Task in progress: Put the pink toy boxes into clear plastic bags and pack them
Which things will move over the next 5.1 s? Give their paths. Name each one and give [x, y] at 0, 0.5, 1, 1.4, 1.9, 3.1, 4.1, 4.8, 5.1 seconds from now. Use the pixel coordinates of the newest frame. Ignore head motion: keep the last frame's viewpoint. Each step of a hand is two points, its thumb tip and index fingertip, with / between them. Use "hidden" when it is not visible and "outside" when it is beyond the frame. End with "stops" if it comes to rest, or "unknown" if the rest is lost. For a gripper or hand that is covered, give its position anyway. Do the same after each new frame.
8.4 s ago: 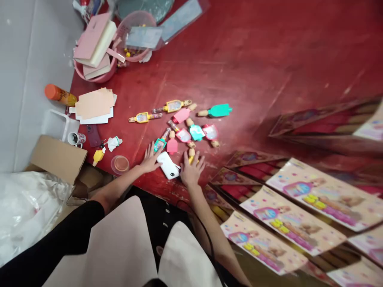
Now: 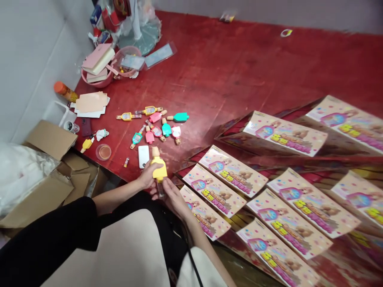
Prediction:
yellow popsicle-shaped toy: [159, 169] [187, 191] [272, 280] outside outside outside outside hidden hidden
left hand: [166, 164]/[164, 161] [199, 181]/[192, 184] unknown
right hand: [163, 179]/[158, 182] [184, 212]/[180, 216] outside unknown

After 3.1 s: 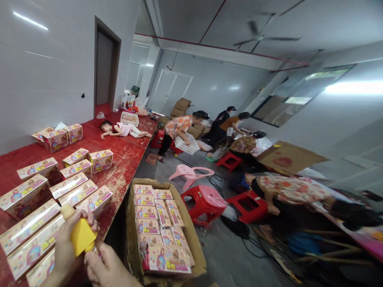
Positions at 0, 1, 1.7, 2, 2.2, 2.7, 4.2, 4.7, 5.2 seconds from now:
yellow popsicle-shaped toy: [82, 236] [80, 239] [89, 230] [91, 230] [93, 228] [92, 224] [47, 253] outside outside
left hand: [85, 212]/[85, 218] [82, 216]/[81, 222] [95, 212]/[97, 216] [101, 211]/[98, 215] [101, 208]/[101, 213] [103, 204]/[101, 208] [42, 231]/[47, 234] outside [55, 235]/[43, 228]
right hand: [89, 252]/[86, 258] [94, 249]/[86, 263] [110, 241]/[96, 256] [114, 242]/[99, 256] [116, 239]/[102, 250] [109, 236]/[100, 245] [76, 244]/[70, 261] [179, 207]/[173, 211] unknown

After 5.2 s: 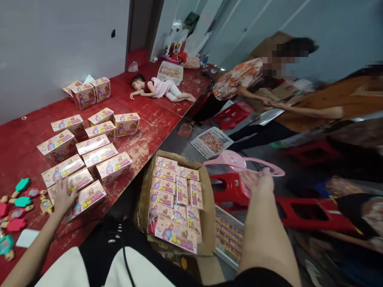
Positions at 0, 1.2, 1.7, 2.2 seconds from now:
left hand: [75, 186]/[67, 178] [93, 189]/[85, 180] stops

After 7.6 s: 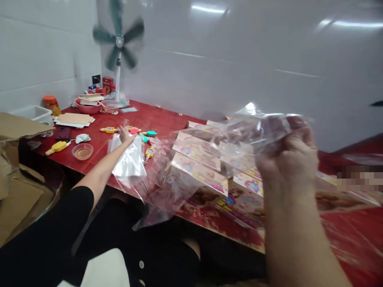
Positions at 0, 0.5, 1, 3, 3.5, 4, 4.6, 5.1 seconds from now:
clear plastic bag: [263, 132] [287, 177] [309, 221] [232, 235] [215, 144] [209, 149] [204, 161] [203, 169]
crumpled clear plastic bag: [163, 191] [163, 191] [160, 119] [149, 182] stops
left hand: [138, 134]/[129, 128] [164, 219]/[162, 184] [153, 119]/[148, 114] [180, 178]/[189, 185] [188, 126]/[191, 124] [170, 148]/[178, 149] [168, 166]/[170, 167] [177, 162]/[186, 153]

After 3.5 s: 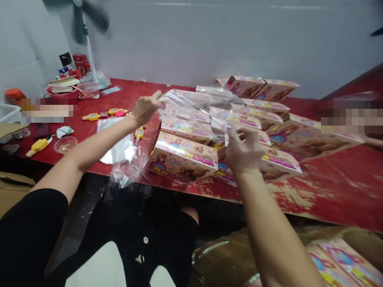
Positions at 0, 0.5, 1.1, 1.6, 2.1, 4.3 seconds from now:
clear plastic bag: [200, 112] [196, 119] [190, 132] [191, 142] [190, 144] [170, 142]
left hand: [169, 97]/[172, 94] [155, 126]/[164, 126] [155, 146]/[158, 146] [163, 139]/[171, 129] [154, 140]/[155, 139] [150, 152]/[150, 148]

